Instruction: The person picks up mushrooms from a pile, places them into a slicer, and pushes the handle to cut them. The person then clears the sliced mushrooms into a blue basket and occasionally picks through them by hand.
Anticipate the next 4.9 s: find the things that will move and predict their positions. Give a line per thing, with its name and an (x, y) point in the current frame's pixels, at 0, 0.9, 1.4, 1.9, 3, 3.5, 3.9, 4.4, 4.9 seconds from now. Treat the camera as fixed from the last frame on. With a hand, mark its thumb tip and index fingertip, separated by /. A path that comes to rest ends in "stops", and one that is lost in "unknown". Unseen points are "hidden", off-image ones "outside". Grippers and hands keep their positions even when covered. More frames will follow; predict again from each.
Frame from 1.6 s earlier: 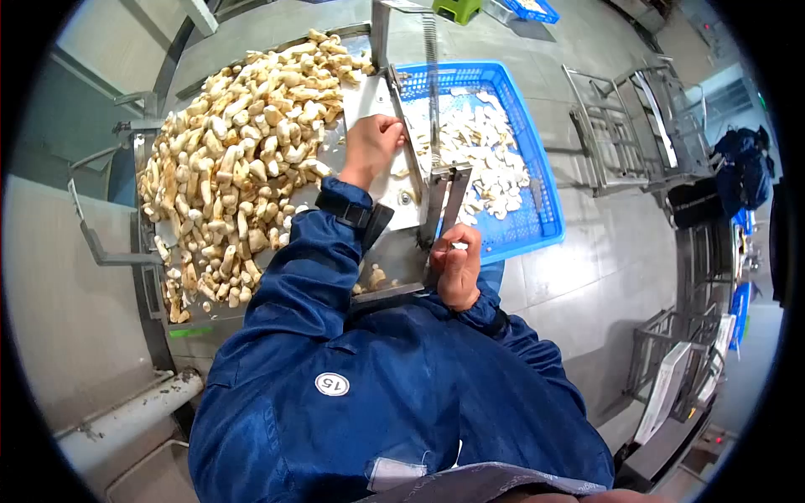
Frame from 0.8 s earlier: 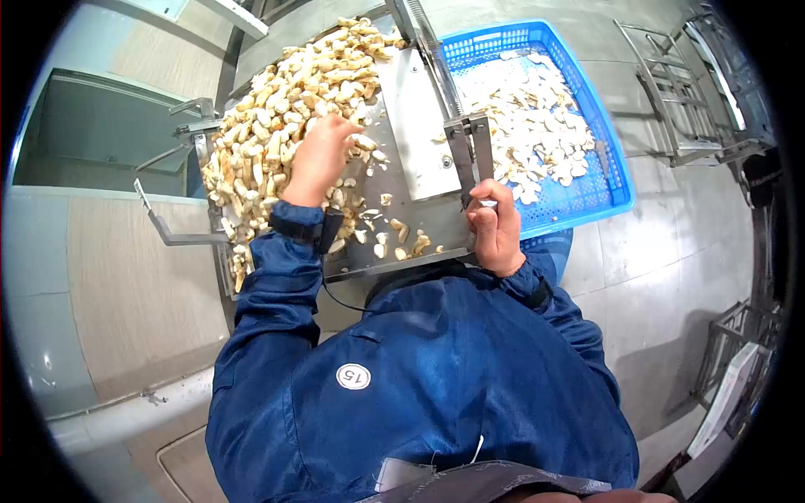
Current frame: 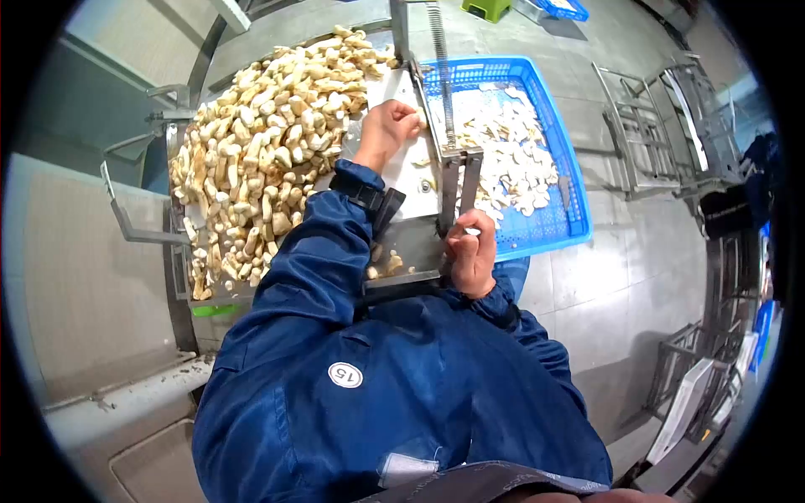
metal slicer lever handle: (465, 239) (468, 233) (466, 238) (466, 238) (466, 238) (469, 194) (469, 193) (467, 233) (470, 236)
pale whole mushroom: hidden hidden hidden (356, 126) (422, 124) (424, 121) (428, 121) hidden hidden
left hand: (417, 115)/(414, 116) (422, 114)/(420, 116) (425, 111)/(426, 121) (360, 131)/(355, 119) (416, 118)/(412, 116) (423, 122)/(422, 121) (423, 123)/(423, 122) (427, 152)/(421, 111) (427, 110)/(423, 106)
right hand: (466, 234)/(459, 217) (471, 231)/(462, 213) (468, 241)/(463, 218) (466, 235)/(460, 218) (466, 237)/(460, 218) (485, 179)/(465, 170) (488, 174)/(464, 168) (464, 235)/(456, 217) (466, 237)/(460, 219)

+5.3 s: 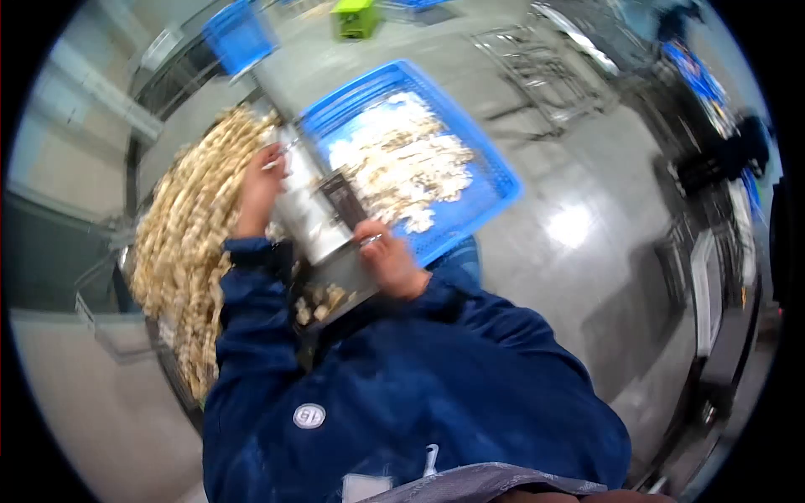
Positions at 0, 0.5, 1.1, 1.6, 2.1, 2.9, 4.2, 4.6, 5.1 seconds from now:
pale whole mushroom: hidden hidden hidden (261, 220) (278, 186) (279, 180) (312, 169) (312, 170) (317, 177)
left hand: (283, 158)/(280, 148) (319, 186)/(304, 170) (279, 236)/(277, 226) (265, 242)/(266, 233) (278, 181)/(283, 175) (283, 178)/(276, 178) (311, 171)/(308, 168) (312, 171)/(308, 169) (308, 165)/(314, 165)
right hand: (361, 246)/(358, 233) (363, 249)/(358, 238) (366, 250)/(359, 235) (365, 249)/(358, 234) (371, 249)/(361, 234) (367, 249)/(361, 237) (361, 230)/(357, 218) (364, 239)/(359, 225) (361, 243)/(357, 235)

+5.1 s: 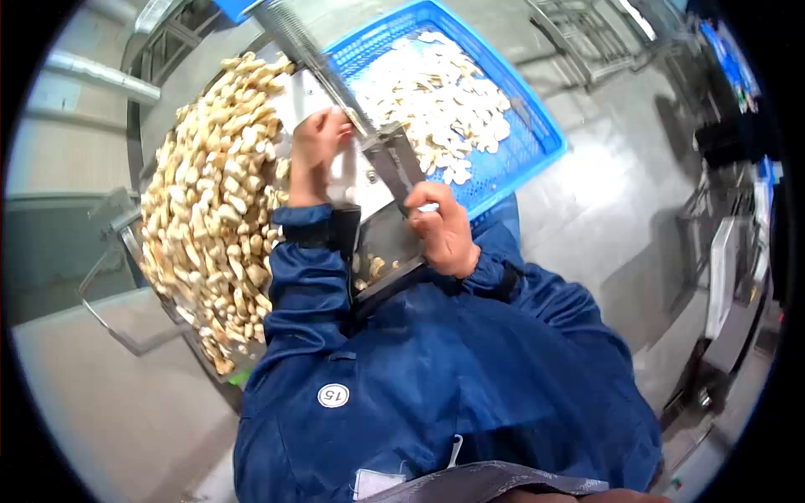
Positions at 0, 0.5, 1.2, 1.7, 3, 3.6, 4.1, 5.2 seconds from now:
metal slicer lever handle: (429, 214) (431, 215) (432, 216) (409, 174) (425, 203) (435, 205) (427, 203) (427, 203)
pale whole mushroom: hidden (285, 167) (331, 120) (341, 125) (348, 123) hidden hidden hidden
left hand: (339, 113)/(346, 112) (284, 173)/(278, 160) (337, 122)/(335, 116) (338, 118)/(334, 115) (342, 117)/(344, 111) (310, 160)/(300, 139) (290, 308)/(290, 298) (287, 304)/(289, 296)
right hand: (418, 214)/(410, 201) (423, 225)/(414, 203) (425, 224)/(413, 201) (407, 162)/(381, 149) (420, 201)/(402, 186) (440, 214)/(416, 187) (395, 147)/(380, 134) (425, 128)/(421, 119)

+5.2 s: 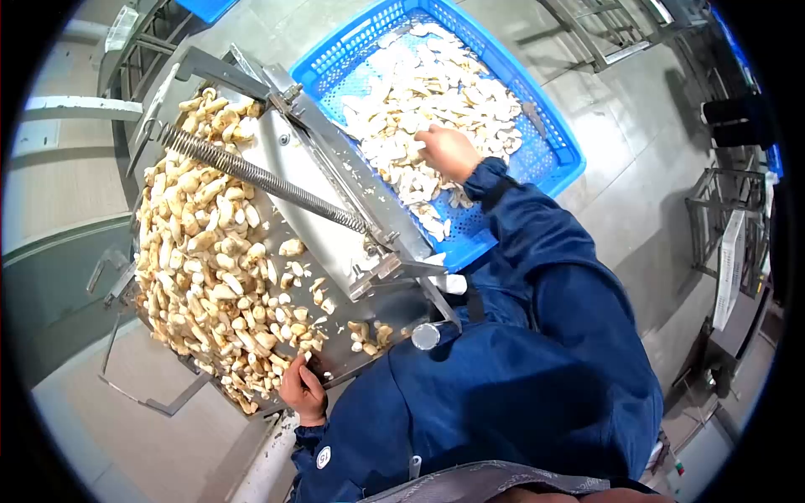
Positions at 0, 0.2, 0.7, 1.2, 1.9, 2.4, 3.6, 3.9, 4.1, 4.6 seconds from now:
white mushroom slice: hidden hidden hidden hidden (476, 172) (476, 259) (390, 454) (388, 464) outside hidden
left hand: (301, 367)/(301, 357) (301, 367)/(300, 357) (301, 367)/(302, 358) (301, 367)/(301, 357) (301, 367)/(301, 358) (303, 370)/(302, 362) outside outside (368, 498)/(365, 495) (361, 497)/(349, 494)
right hand: (426, 152)/(421, 140) (376, 156)/(365, 149) (468, 190)/(462, 189) (461, 213)/(460, 210) (481, 175)/(472, 164) (474, 269)/(461, 255) (411, 451)/(394, 460) (397, 456)/(381, 465) outside (404, 498)/outside

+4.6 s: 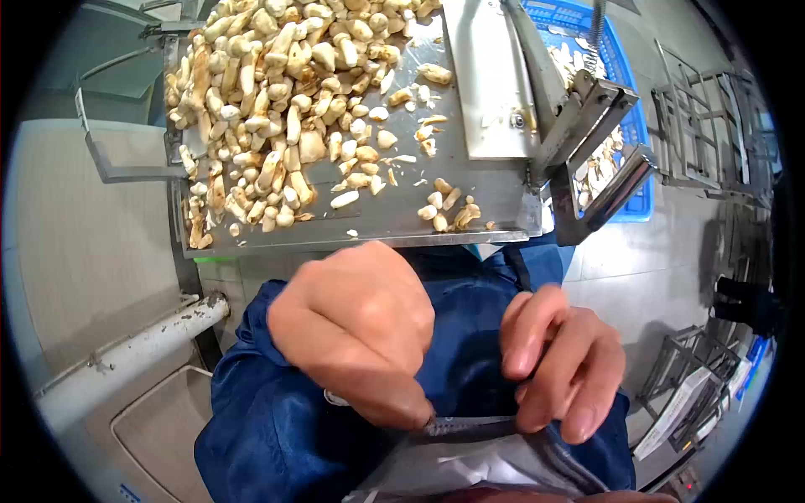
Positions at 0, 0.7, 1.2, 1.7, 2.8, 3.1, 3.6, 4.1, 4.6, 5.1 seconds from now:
metal slicer lever handle: (619, 187) (619, 187) (619, 187) (624, 184) (637, 168) (638, 165) (633, 175) (590, 205) (581, 200) (582, 205)
stubby tan mushroom: (434, 73) (434, 73) (438, 74) (507, 48) (522, 59) (524, 58) (522, 60) (516, 54) hidden hidden
left hand: (417, 419)/(398, 407) (360, 482)/outside (418, 72)/(439, 62) (519, 40)/(512, 50) (519, 53)/(514, 55) (520, 47)/(514, 49) (523, 52)/(518, 58) (534, 37)/(527, 38) (377, 85)/(379, 65) (493, 35)/(477, 19)
right hand: (540, 420)/(545, 445) (464, 320)/(436, 298) (583, 269)/(598, 273) (604, 212)/(651, 169) (671, 145)/(643, 139) (666, 146)/(641, 138) (658, 158)/(632, 150) (585, 196)/(588, 188) (577, 194)/(578, 183) (588, 199)/(580, 185)

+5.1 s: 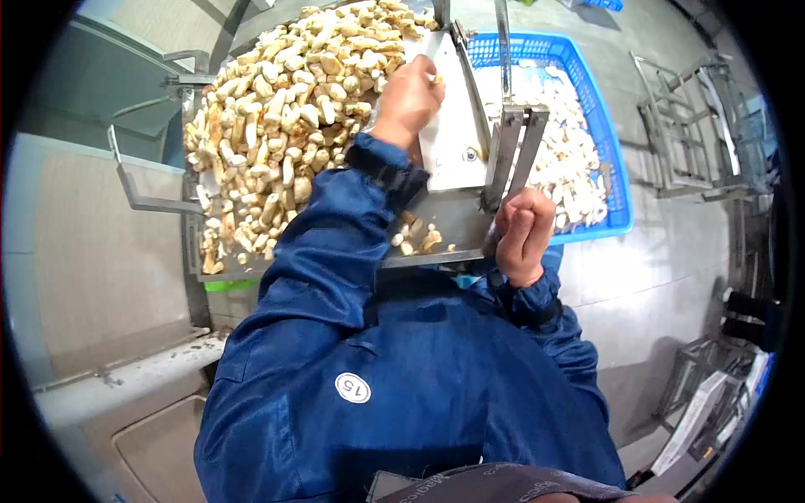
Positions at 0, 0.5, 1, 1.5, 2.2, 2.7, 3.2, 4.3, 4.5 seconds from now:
metal slicer lever handle: (521, 218) (516, 212) (536, 173) (516, 218) (522, 218) (520, 217) (534, 175) (541, 159) (526, 212)
pale whole mushroom: (436, 80) (466, 89) (472, 92) (474, 92) hidden hidden hidden hidden hidden
left hand: (443, 82)/(430, 71) (463, 85)/(463, 85) (467, 89)/(464, 90) (476, 89)/(471, 89) (355, 106)/(355, 104) (468, 78)/(456, 78) (465, 90)/(461, 86) (471, 92)/(465, 85) (469, 86)/(473, 91)
right hand: (519, 210)/(513, 200) (528, 202)/(521, 194) (557, 146)/(537, 149) (525, 213)/(519, 201) (519, 209)/(513, 201) (521, 211)/(518, 201) (553, 145)/(535, 144) (553, 140)/(538, 134) (517, 204)/(514, 198)

